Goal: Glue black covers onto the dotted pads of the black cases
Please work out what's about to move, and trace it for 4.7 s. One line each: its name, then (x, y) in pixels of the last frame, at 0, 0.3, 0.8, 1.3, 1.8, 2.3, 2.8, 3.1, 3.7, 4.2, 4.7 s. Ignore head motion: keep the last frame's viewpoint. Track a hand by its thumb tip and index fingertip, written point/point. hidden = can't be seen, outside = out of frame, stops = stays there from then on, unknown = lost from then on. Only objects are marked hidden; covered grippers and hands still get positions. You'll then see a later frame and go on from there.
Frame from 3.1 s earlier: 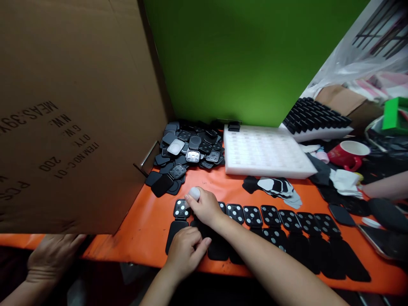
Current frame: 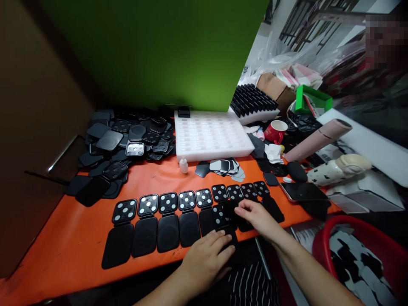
black hinged case: (225, 229) (225, 229) (226, 229) (224, 228) (225, 228) (226, 231) (208, 244) (202, 231) (205, 144) stops
black square cover: (231, 209) (221, 214) (221, 215) (220, 214) (221, 214) (220, 216) (205, 231) (194, 216) (205, 135) stops
black square cover: hidden hidden hidden hidden hidden hidden hidden hidden hidden (201, 167) (238, 176)
left hand: (230, 270)/(236, 250) (230, 270)/(237, 249) (230, 271)/(237, 250) (230, 271)/(237, 250) (230, 272)/(237, 250) (220, 262)/(220, 239) (211, 237)/(207, 239) (199, 220)/(198, 216) (200, 237)/(206, 230) (201, 240)/(207, 241) (210, 243)/(213, 247)
right hand: (236, 208)/(241, 214) (228, 214)/(233, 221) (227, 214)/(235, 221) (225, 212)/(233, 219) (225, 211)/(232, 215) (229, 234)/(229, 242) (214, 237)/(221, 247) (218, 249)/(221, 259) (213, 154)/(210, 160) (201, 171)/(204, 165) (242, 176)/(246, 183)

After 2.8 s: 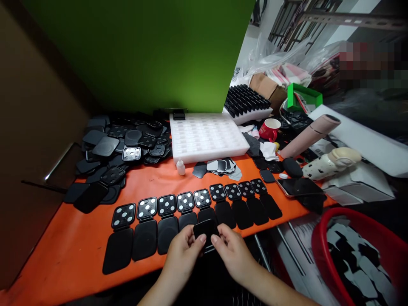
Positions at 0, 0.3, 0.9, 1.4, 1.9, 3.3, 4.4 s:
black hinged case: (208, 242) (201, 230) (201, 145) stops
black square cover: (205, 230) (193, 216) (201, 137) stops
black square cover: hidden hidden hidden (199, 168) (234, 175) (257, 185) (256, 184)
left hand: (209, 235)/(206, 237) (197, 219)/(196, 215) (199, 236)/(205, 229) (201, 239)/(207, 239) (209, 241)/(212, 245) unknown
right hand: (213, 235)/(220, 245) (217, 247)/(221, 256) (209, 155)/(207, 160) (198, 172)/(201, 166) (238, 174)/(242, 180) (262, 182)/(270, 184) (260, 182)/(265, 183)

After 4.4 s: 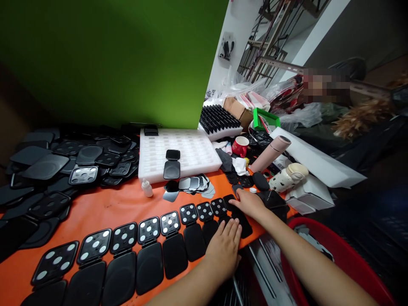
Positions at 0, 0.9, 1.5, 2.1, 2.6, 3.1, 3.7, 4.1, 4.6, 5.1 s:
black square cover: hidden hidden hidden (199, 187) (218, 207) stops
left hand: (245, 254)/(243, 227) (250, 263)/(246, 228) (227, 277)/(228, 244) (226, 274)/(227, 241) (231, 267)/(227, 234) (229, 264)/(228, 234) stops
right hand: (231, 200)/(236, 201) (237, 192)/(231, 193) (191, 187)/(191, 179) (199, 184)/(198, 184) (224, 205)/(229, 210) (223, 204)/(228, 209) stops

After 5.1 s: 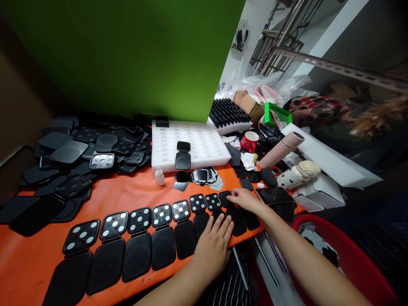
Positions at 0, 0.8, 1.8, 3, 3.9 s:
black square cover: hidden hidden (202, 175) (207, 172) (212, 201)
right hand: (228, 198)/(235, 200) (229, 214)/(223, 204) (202, 179)/(204, 172) (206, 177)/(207, 169) (217, 200)/(223, 205)

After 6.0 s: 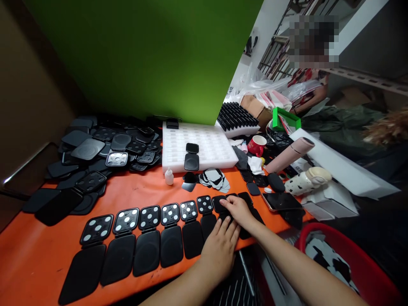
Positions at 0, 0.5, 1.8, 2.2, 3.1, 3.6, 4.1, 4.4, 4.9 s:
right hand: (222, 200)/(229, 209) (220, 199)/(228, 207) (223, 204)/(218, 199) (233, 188)/(229, 186) (223, 219)/(214, 209) (211, 226)/(199, 218) (211, 226)/(199, 220) (210, 228)/(200, 226) (210, 225)/(200, 224)

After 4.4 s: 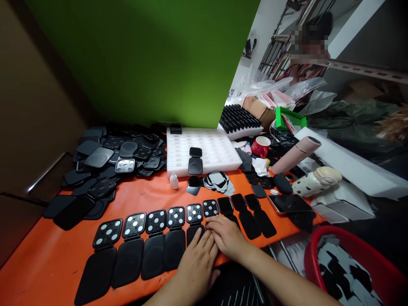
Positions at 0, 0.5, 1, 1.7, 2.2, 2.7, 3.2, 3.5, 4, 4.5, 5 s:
black square cover: hidden hidden hidden (217, 179) (223, 186) (209, 208) stops
left hand: (223, 272)/(222, 239) (219, 276)/(221, 238) (213, 272)/(212, 234) (237, 271)/(233, 235) (234, 269)/(233, 235) unknown
right hand: (215, 232)/(205, 230) (215, 229)/(206, 228) (215, 229)/(206, 226) (216, 183)/(218, 179) (228, 186)/(227, 189) (213, 206)/(219, 212) (214, 205)/(218, 209) (212, 205)/(219, 209) (210, 203)/(217, 206) (209, 214)/(205, 212) (190, 195)/(195, 185)

